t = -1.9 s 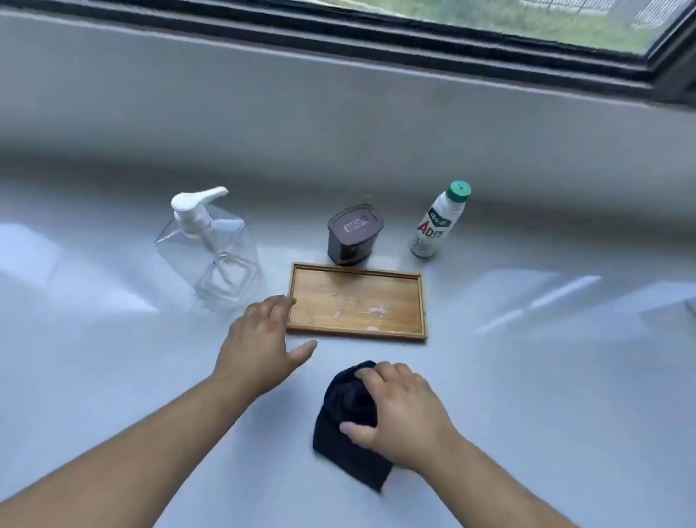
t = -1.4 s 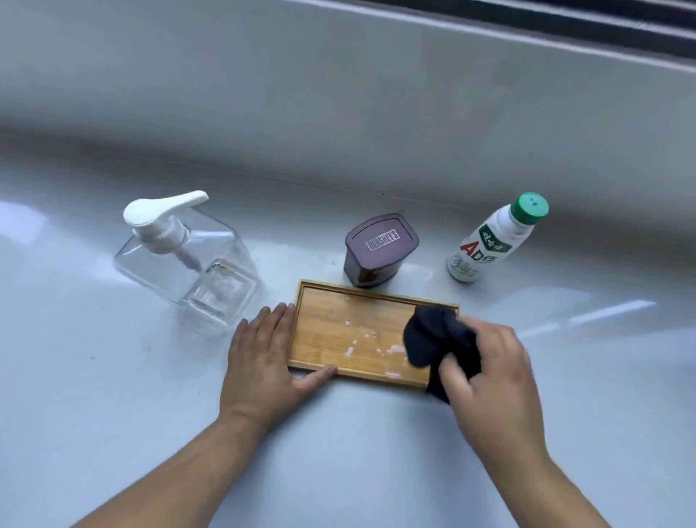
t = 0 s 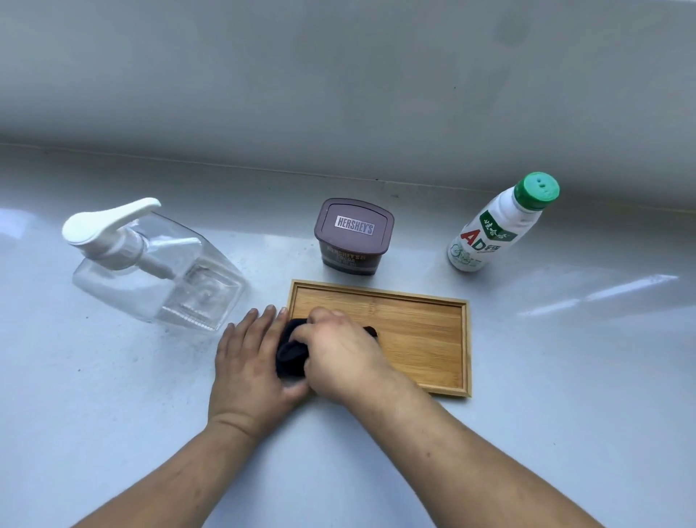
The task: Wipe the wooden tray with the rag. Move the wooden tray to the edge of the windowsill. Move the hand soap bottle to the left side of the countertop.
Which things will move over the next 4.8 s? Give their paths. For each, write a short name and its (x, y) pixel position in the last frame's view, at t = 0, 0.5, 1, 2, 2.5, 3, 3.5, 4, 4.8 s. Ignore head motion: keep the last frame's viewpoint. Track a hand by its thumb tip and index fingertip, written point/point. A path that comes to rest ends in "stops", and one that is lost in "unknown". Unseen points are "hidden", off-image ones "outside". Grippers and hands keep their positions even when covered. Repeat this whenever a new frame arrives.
dark navy rag: (296, 348) (382, 411) (350, 434) stops
wooden tray: (378, 339) (378, 339) (373, 336) outside outside (672, 243) (664, 243) stops
left hand: (312, 376)/(280, 317) (326, 372)/(279, 315) (291, 338)/(284, 311) (659, 355)/(631, 332) outside/(689, 304) (689, 221)/(650, 229) outside/(689, 222) outside/(194, 398) unknown
right hand: (314, 356)/(293, 341) (410, 444)/(387, 409) (467, 336)/(467, 331) outside outside outside outside outside outside/(126, 465)

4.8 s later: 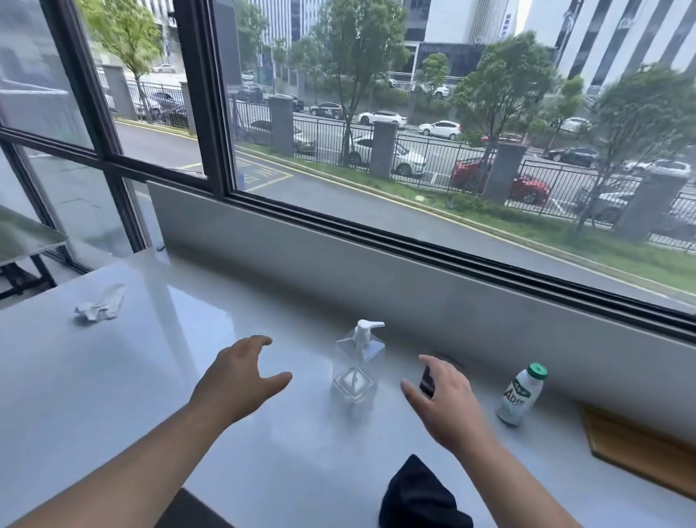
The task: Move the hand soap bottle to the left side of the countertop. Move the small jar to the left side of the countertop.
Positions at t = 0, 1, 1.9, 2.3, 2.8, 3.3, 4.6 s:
clear pump soap bottle: (358, 365) (350, 350) outside hidden outside outside outside
left hand: (288, 370)/(269, 336) (359, 348)/(333, 317) outside unknown
right hand: (404, 381)/(422, 357) (367, 357)/(366, 361) outside unknown

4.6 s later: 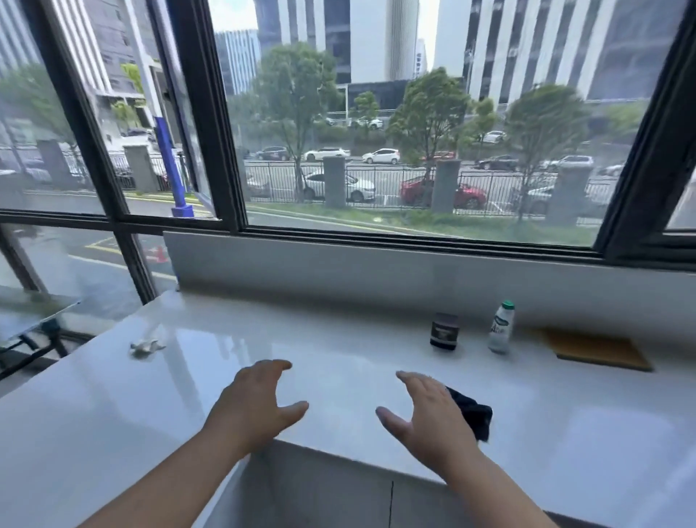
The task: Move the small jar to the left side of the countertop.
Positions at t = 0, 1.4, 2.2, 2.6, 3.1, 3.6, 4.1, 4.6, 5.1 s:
small brown Hershey's jar: (445, 332) (445, 332) (444, 323) (368, 296) (141, 361) outside outside outside outside
left hand: (307, 399)/(290, 357) (427, 291)/(420, 275) (451, 320)/(438, 312) (373, 296)/(359, 289) (154, 375)/(122, 363) outside outside outside outside
right hand: (382, 406)/(399, 368) (491, 303)/(506, 297) (457, 324)/(455, 324) (380, 301)/(376, 306) (168, 369)/(164, 375) outside outside outside outside

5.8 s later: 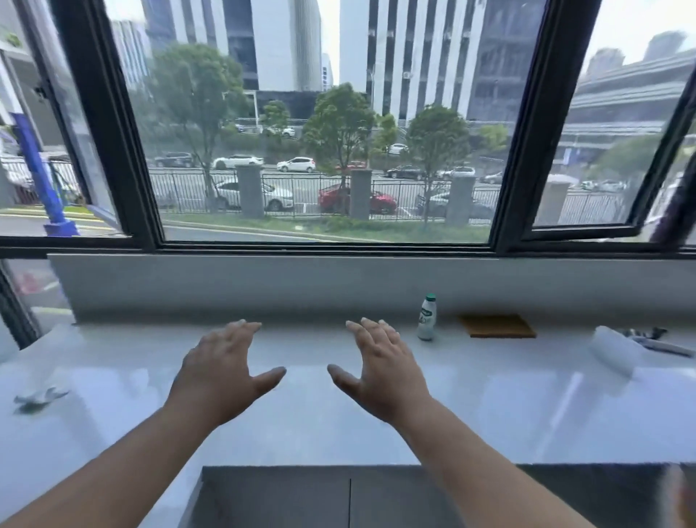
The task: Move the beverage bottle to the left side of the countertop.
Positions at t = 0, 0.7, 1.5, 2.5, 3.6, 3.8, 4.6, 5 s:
white beverage bottle with green cap: (427, 318) (427, 318) (427, 318) (411, 299) outside outside outside outside
left hand: (283, 364)/(256, 318) (447, 322)/(427, 293) (428, 294)/(415, 277) (419, 294)/(409, 291) outside outside outside outside
right hand: (332, 364)/(351, 321) (482, 324)/(493, 306) (468, 303)/(479, 300) (421, 310)/(415, 313) outside outside outside outside

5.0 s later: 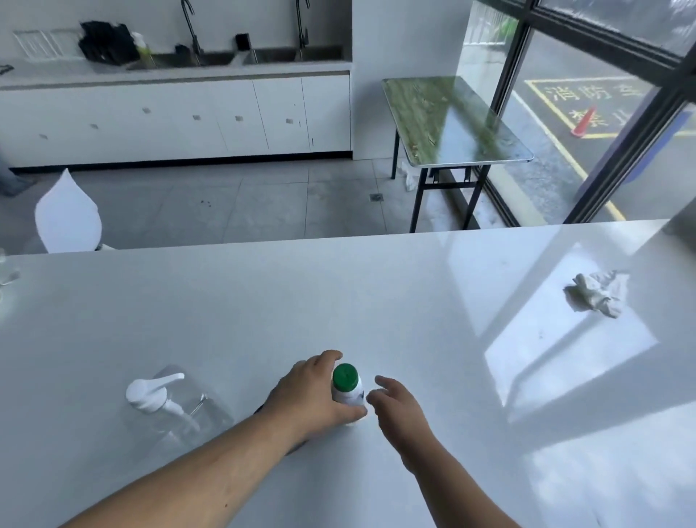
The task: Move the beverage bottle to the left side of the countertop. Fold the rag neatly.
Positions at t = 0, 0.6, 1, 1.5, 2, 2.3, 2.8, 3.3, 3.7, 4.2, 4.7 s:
white beverage bottle with green cap: (348, 390) (267, 524) hidden hidden hidden hidden hidden hidden hidden hidden hidden
left hand: (367, 407)/(343, 354) outside/(608, 336) unknown
right hand: (370, 402)/(374, 380) outside unknown

